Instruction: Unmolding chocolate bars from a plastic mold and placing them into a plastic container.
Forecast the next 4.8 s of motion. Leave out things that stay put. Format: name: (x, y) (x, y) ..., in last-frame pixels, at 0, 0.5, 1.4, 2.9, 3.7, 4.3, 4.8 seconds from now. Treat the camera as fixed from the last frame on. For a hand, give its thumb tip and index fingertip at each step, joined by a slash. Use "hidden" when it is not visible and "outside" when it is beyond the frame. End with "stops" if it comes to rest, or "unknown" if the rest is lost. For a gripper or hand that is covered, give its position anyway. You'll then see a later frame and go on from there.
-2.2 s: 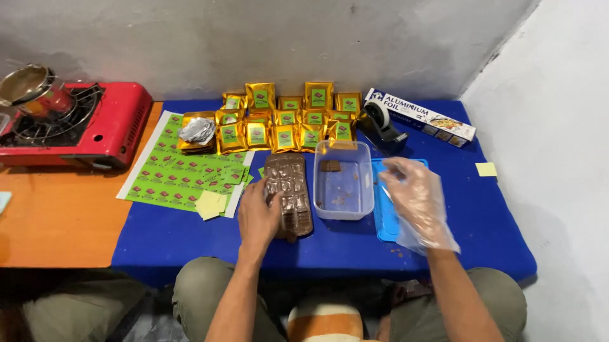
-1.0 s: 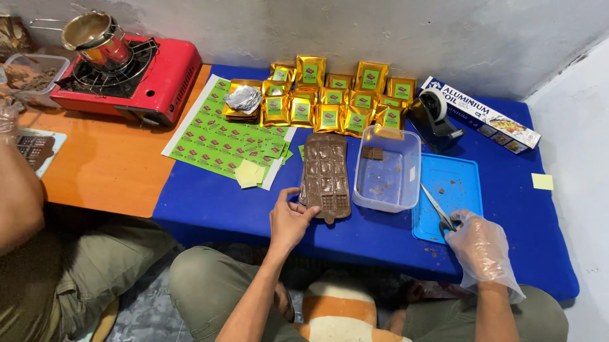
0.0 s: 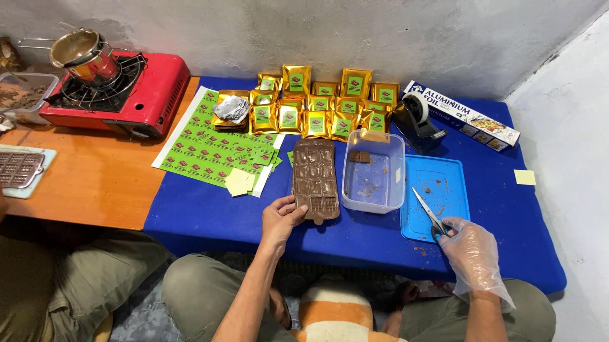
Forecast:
right hand: (443, 237)/(445, 221) (443, 227)/(449, 220) (326, 209)/(328, 205) (323, 215)/(325, 213) (302, 205)/(315, 182) (301, 203)/(310, 190) (300, 202)/(308, 191)

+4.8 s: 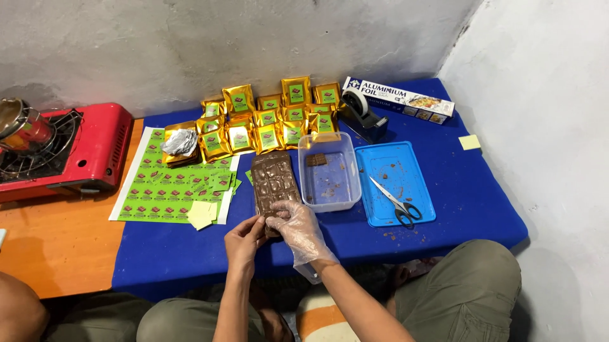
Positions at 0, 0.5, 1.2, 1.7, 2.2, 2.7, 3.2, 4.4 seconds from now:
black-handled scissors: (398, 204) (398, 204) (397, 205) (398, 193) (345, 216) (337, 215) (338, 214) (342, 207)
small chocolate bar: (274, 219) (272, 219) (294, 195) (310, 172) (315, 173) stops
left hand: (264, 217)/(261, 217) (265, 210)/(272, 204) (291, 195)/(290, 187) (310, 171)/(308, 162) (316, 174)/(314, 165) stops
right hand: (264, 220)/(271, 208) (282, 216)/(268, 212) (408, 220)/(399, 209) (408, 210)/(397, 192) (338, 229)/(337, 212) (333, 231)/(330, 212) (334, 231)/(333, 211) (338, 225)/(335, 210)

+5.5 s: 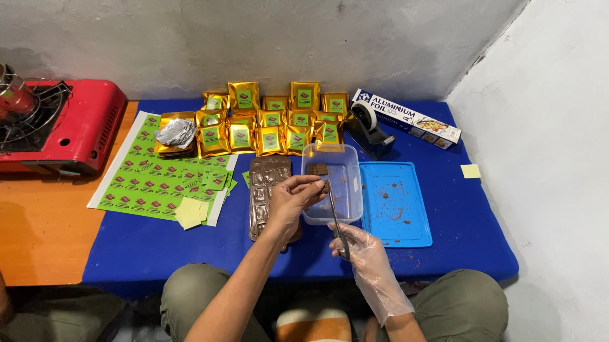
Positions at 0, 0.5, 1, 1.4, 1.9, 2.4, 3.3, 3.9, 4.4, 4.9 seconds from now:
black-handled scissors: (338, 227) (339, 227) (340, 227) (340, 227) (340, 228) (365, 229) (403, 240) stops
small chocolate bar: (324, 187) (325, 189) (326, 189) (326, 189) (326, 189) (334, 194) (395, 202) stops
left hand: (322, 185)/(319, 181) (323, 187)/(321, 182) (325, 188)/(323, 183) (324, 187)/(322, 183) (325, 187)/(323, 183) (335, 191)/(333, 187) (398, 202)/(394, 195) (398, 199)/(394, 194) (399, 203)/(397, 198) (400, 207)/(399, 201)
right hand: (332, 244)/(332, 224) (333, 243)/(332, 225) (334, 240)/(332, 227) (334, 246)/(333, 226) (334, 243)/(333, 227) (358, 246)/(359, 226) (401, 253)/(392, 240) (396, 262)/(394, 245) (398, 257)/(393, 243) (397, 254)/(393, 239)

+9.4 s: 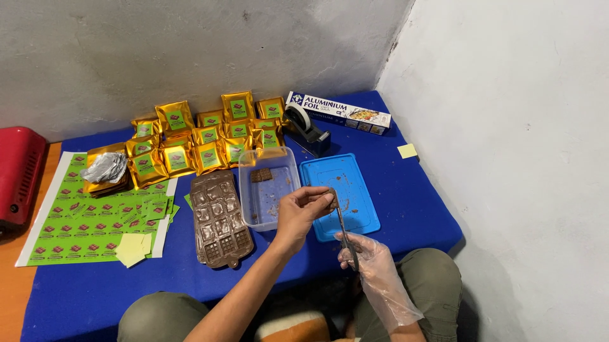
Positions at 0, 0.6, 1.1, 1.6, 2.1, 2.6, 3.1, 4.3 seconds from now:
black-handled scissors: (344, 235) (348, 231) (347, 215) stops
small chocolate bar: (330, 199) (334, 205) (327, 204) (309, 198) (295, 191) (284, 180) hidden hidden
left hand: (330, 197)/(330, 191) (334, 202)/(334, 195) (325, 201)/(329, 193) (308, 199)/(309, 187) (291, 192)/(286, 179) (243, 181)/(242, 172) (221, 176)/(220, 168) (195, 182)/(196, 172)
right hand: (339, 252)/(336, 235) (344, 246)/(339, 233) (341, 230)/(340, 228) (350, 228)/(353, 212) (297, 194)/(297, 191) (282, 185)/(286, 180) (281, 169)/(279, 174) (281, 164)/(282, 167)

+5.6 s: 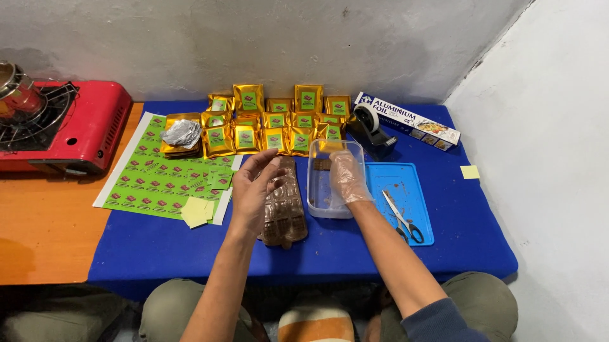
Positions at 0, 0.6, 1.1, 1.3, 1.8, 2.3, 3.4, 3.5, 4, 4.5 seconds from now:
black-handled scissors: (401, 219) (400, 219) (406, 222) (407, 223) (404, 227) (413, 222) (404, 220) stops
left hand: (279, 161)/(277, 152) (271, 222)/(247, 206) (280, 232)/(255, 215) (281, 233)/(257, 217) (280, 228)/(259, 213) (281, 232)/(255, 207) (284, 218)/(264, 205) (283, 214)/(264, 205) (272, 211)/(262, 207) (269, 219)/(267, 216)
right hand: (331, 162)/(331, 159) (404, 234)/(407, 225) (406, 237)/(410, 222) (404, 241)/(411, 224) (398, 237)/(403, 229) (397, 230)/(406, 224) (407, 236)/(408, 224) (406, 235)/(407, 223) (314, 237)/(322, 225) (268, 222)/(282, 214)

